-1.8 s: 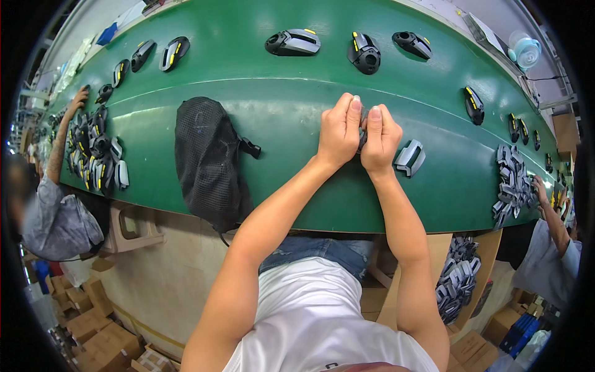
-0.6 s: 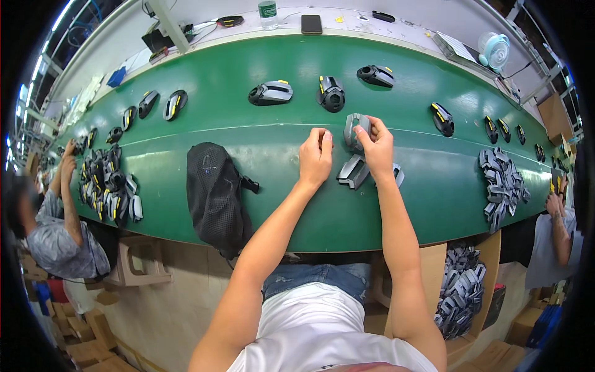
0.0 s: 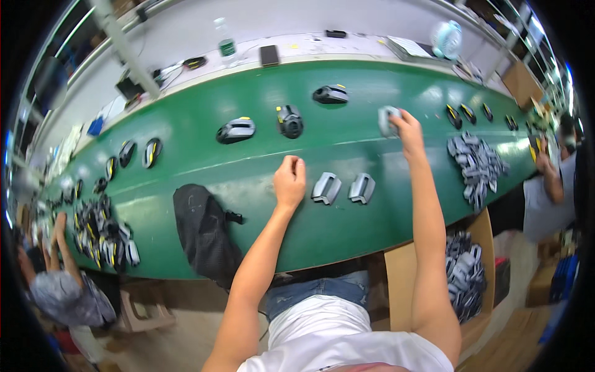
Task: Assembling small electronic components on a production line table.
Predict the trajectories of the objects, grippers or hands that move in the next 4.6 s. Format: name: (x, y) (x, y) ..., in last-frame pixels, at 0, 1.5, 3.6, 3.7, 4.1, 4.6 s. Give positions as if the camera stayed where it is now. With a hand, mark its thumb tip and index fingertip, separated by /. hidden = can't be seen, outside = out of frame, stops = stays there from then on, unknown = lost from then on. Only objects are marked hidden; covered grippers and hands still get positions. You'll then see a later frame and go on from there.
grey plastic mouse cover: (389, 121) (392, 148) (400, 144) (399, 144) (397, 139) (395, 140)
right hand: (392, 118)/(391, 113) (396, 147)/(403, 140) (407, 142)/(399, 143) stops

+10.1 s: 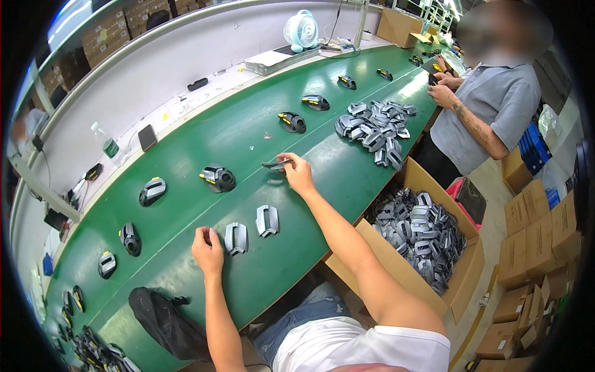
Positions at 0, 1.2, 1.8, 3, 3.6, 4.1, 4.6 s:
grey plastic mouse cover: (276, 165) (274, 173) (278, 171) (282, 169) (282, 166) (293, 156) (297, 154)
left hand: (213, 230)/(212, 233) (212, 230)/(211, 233) (212, 230)/(211, 232) (213, 230)/(212, 232) (214, 232)/(213, 234) (225, 222)/(221, 223) (225, 222)/(223, 223)
right hand: (288, 160)/(282, 157) (287, 165)/(285, 160) (286, 164)/(284, 158) (295, 166)/(291, 160) (290, 165)/(294, 161) (299, 157)/(301, 151) (300, 151)/(304, 145)

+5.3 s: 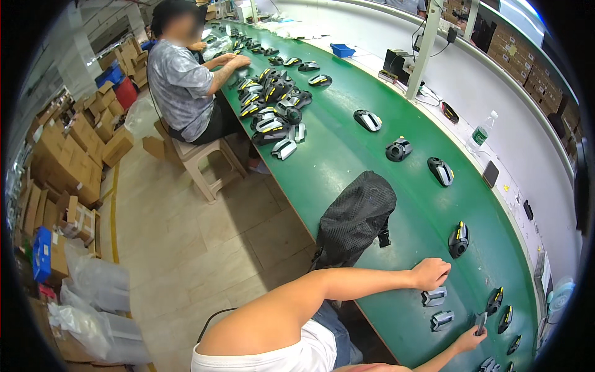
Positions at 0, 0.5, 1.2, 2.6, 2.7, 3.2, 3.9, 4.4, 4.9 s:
grey plastic mouse cover: (481, 324) (481, 323) hidden (483, 321) (481, 319) (480, 326) (483, 303) stops
left hand: (446, 277)/(445, 274) (446, 277)/(445, 273) (448, 279)/(448, 274) (455, 283)/(455, 276) (450, 283)/(449, 277) (447, 284)/(447, 281) (440, 250)/(438, 245) (440, 249)/(438, 243) (439, 257)/(437, 251)
right hand: (482, 326)/(485, 328) (482, 325)/(485, 326) (485, 330)/(488, 325) (489, 326)/(492, 320) (485, 325)/(489, 321) (477, 330)/(482, 331) (478, 312)/(480, 315) (480, 310)/(483, 312) (480, 307)/(481, 311)

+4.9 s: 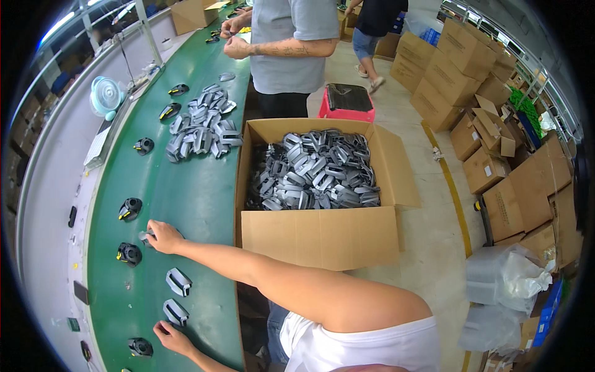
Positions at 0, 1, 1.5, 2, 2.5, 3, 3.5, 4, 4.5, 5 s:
grey plastic mouse cover: (147, 236) (156, 245) (154, 246) (157, 240) (169, 240) (172, 231) (176, 204) (169, 211) stops
left hand: (162, 322)/(161, 323) (163, 322)/(163, 324) (164, 322)/(165, 323) (164, 322)/(166, 323) (169, 316)/(170, 319) (170, 310)/(170, 312) (169, 291)/(167, 295) stops
right hand: (149, 235)/(151, 227) (148, 236)/(156, 239) (148, 234)/(153, 232) (151, 234)/(152, 227) (157, 224)/(158, 224) (161, 216)/(161, 216) (164, 191)/(162, 189) (156, 200)/(155, 199) stops

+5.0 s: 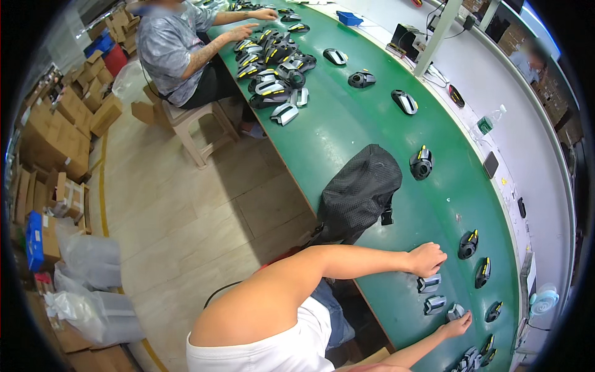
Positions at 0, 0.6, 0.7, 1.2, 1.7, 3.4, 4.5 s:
grey plastic mouse cover: (456, 312) (455, 314) (455, 313) (455, 314) (459, 311) (458, 305) (450, 246)
black and yellow mouse body: (469, 244) (469, 244) (469, 244) (469, 244) (469, 244) (484, 230) (432, 246)
left hand: (438, 268)/(440, 263) (439, 269)/(439, 264) (438, 268)/(438, 263) (437, 268)/(437, 264) (432, 261)/(431, 257) (482, 245)/(482, 215) (449, 233)/(446, 237)
right hand: (472, 314)/(472, 311) (470, 314)/(469, 312) (469, 315)/(468, 312) (469, 315)/(468, 313) (462, 318)/(471, 318) (468, 307)/(472, 304) (458, 249)/(462, 245)

